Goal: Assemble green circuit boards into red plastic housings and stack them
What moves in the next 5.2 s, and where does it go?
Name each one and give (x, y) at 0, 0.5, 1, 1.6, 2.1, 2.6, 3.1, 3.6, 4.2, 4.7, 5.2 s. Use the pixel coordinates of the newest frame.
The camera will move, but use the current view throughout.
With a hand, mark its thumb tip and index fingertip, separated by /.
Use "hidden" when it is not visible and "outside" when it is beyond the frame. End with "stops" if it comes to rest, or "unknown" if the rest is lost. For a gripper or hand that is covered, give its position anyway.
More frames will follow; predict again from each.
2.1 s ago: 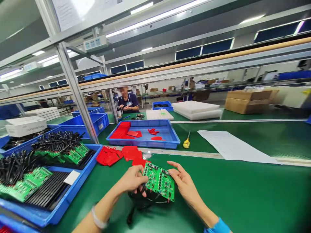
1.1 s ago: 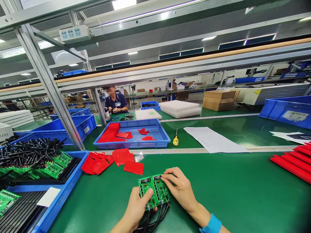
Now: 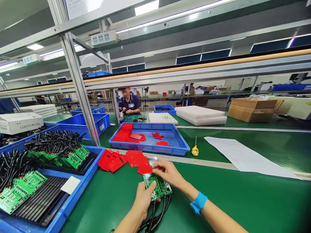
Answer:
green circuit board with black cables: (152, 185) (150, 186) (150, 185) (149, 184) (149, 183) (148, 181) (149, 183) (129, 185) (114, 187) stops
green circuit board with black cables: (164, 184) (160, 191) (159, 189) (158, 188) (158, 189) (158, 178) (163, 180) (175, 184) (189, 175) (192, 175) (168, 192)
red plastic housing with hanging tab: (115, 162) (115, 162) (115, 162) (115, 162) (115, 162) (115, 162) (115, 162) (115, 162) (117, 157) (162, 185) (164, 191)
left hand: (158, 180)/(158, 185) (158, 181)/(158, 185) (157, 180)/(157, 186) (155, 181)/(155, 186) (157, 180)/(155, 187) (151, 175)/(154, 181) (152, 174)/(154, 177) (134, 182)/(131, 176) (126, 162)/(119, 149) (165, 180)/(164, 176) (169, 190)/(157, 171)
right hand: (154, 168)/(152, 169) (155, 175)/(152, 178) (154, 173)/(151, 174) (153, 172)/(151, 174) (154, 171)/(153, 175) (156, 156)/(158, 157) (166, 175)/(167, 194) (181, 185)/(178, 193) (192, 190)/(185, 186) (214, 181)/(190, 186) (178, 210)/(171, 189)

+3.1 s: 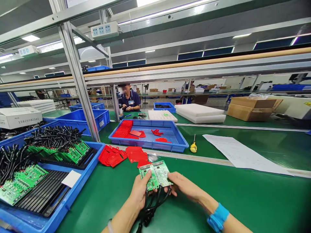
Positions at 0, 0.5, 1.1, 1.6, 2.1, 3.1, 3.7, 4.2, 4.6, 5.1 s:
green circuit board with black cables: (149, 177) (129, 179) (114, 181) stops
green circuit board with black cables: (162, 174) (173, 178) (188, 170) (191, 170) (167, 186) (165, 189) (156, 180) stops
red plastic housing with hanging tab: (115, 157) (115, 157) (117, 153) (161, 179) (163, 185) (164, 186) (156, 179) (156, 181) (157, 180) (159, 181)
left hand: (152, 169)/(154, 171) (134, 176)/(131, 171) (126, 157)/(119, 144) (164, 174)/(163, 171) (168, 184)/(156, 166) (164, 178)/(157, 165) (156, 171)/(150, 163) (157, 173)/(151, 165) (158, 172)/(155, 166) (157, 171)/(154, 166)
right hand: (165, 170)/(165, 188) (179, 180)/(176, 187) (190, 184)/(183, 181) (212, 176)/(189, 180) (176, 203)/(170, 183) (173, 206)/(166, 188) (175, 195)/(172, 198) (169, 201)/(167, 205) (176, 190)/(174, 187) (171, 189)/(169, 201)

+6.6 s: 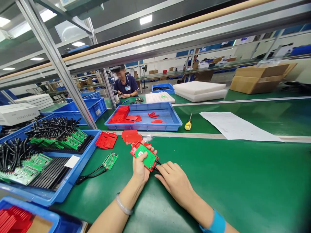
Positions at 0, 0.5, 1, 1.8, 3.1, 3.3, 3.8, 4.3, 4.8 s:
green circuit board with black cables: (146, 157) (147, 159) (147, 159) (145, 160) (162, 157) (159, 156) (158, 156) (161, 159) (162, 159)
red plastic housing with hanging tab: (145, 157) (146, 158) (146, 159) (144, 159) (162, 156) (159, 155) (157, 155) (161, 158) (162, 158)
left hand: (148, 152)/(143, 142) (150, 154)/(144, 144) (148, 154)/(146, 148) (147, 155)/(145, 148) (165, 163)/(165, 160) (163, 162)/(163, 158) (161, 160)/(161, 158) (164, 165)/(163, 161) (169, 170)/(165, 157)
right hand: (158, 173)/(157, 171) (158, 172)/(155, 172) (159, 170)/(158, 175) (155, 169)/(154, 181) (163, 163)/(161, 169) (164, 163)/(160, 163) (162, 169)/(158, 161) (164, 165)/(162, 162) (164, 165)/(165, 163)

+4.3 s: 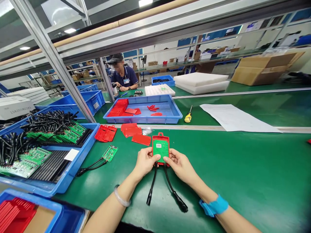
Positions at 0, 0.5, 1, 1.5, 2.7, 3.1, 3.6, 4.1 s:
green circuit board with black cables: (161, 151) (162, 150) (164, 154) (153, 145) (162, 154) (166, 156) (162, 152) (159, 152)
red plastic housing with hanging tab: (161, 150) (162, 150) (164, 153) (153, 144) (162, 152) (166, 155) (163, 151) (159, 151)
flat red plastic cover: (141, 139) (141, 139) (141, 139) (141, 139) (141, 139) (141, 139) (140, 139) (146, 132)
left hand: (164, 156)/(163, 153) (169, 161)/(164, 149) (167, 164)/(164, 155) (160, 151)/(156, 146) (168, 162)/(163, 150) (169, 158)/(168, 152) (163, 153)/(167, 148) (163, 157)/(162, 151)
right hand: (163, 156)/(162, 153) (164, 156)/(165, 154) (163, 154)/(161, 148) (160, 156)/(159, 156) (162, 155)/(160, 150) (166, 155)/(161, 152) (149, 141)/(147, 142) (152, 132)/(154, 131)

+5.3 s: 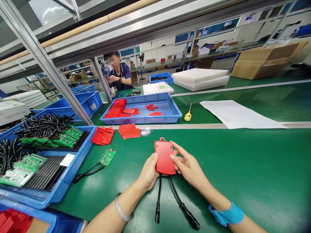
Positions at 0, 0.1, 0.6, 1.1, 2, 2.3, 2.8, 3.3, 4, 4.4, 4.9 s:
red plastic housing with hanging tab: (164, 156) (164, 156) (170, 160) (175, 175) (165, 162) (165, 162) (164, 163) (163, 161) (165, 166) stops
flat red plastic cover: (165, 158) (165, 158) (169, 161) (173, 172) (163, 165) (163, 165) (162, 166) (161, 164) (164, 170) (162, 170) (161, 170)
left hand: (159, 153)/(166, 153) (163, 156)/(167, 153) (167, 161)/(170, 152) (173, 175)/(181, 172) (167, 162)/(168, 159) (168, 162)/(170, 159) (168, 163)/(168, 161) (162, 162)/(161, 159) (165, 169)/(164, 163) (171, 170)/(170, 164) (170, 169)/(168, 165)
right hand: (171, 155)/(170, 142) (171, 155)/(170, 142) (172, 153)/(166, 153) (167, 157)/(165, 166) (173, 158)/(175, 166) (173, 158)/(176, 166) (174, 161)/(177, 168) (164, 165)/(164, 159) (169, 175)/(168, 164) (172, 165)/(171, 169) (170, 162)/(171, 168)

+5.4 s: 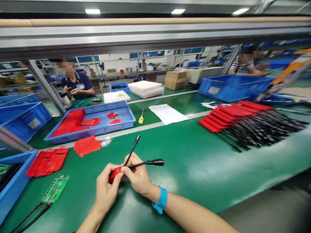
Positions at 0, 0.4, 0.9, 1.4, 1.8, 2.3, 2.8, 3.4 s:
left hand: (121, 172)/(121, 171) (121, 170)/(122, 167) (122, 178)/(122, 172) (125, 176)/(124, 171) (118, 176)/(119, 171) (118, 182)/(118, 176) (126, 177)/(125, 172) (126, 177)/(123, 176)
right hand: (123, 167)/(125, 171) (123, 169)/(121, 170) (124, 174)/(121, 174) (126, 171)/(126, 174) (119, 177)/(120, 172) (120, 180)/(120, 178) (124, 173)/(121, 175) (123, 169)/(127, 175)

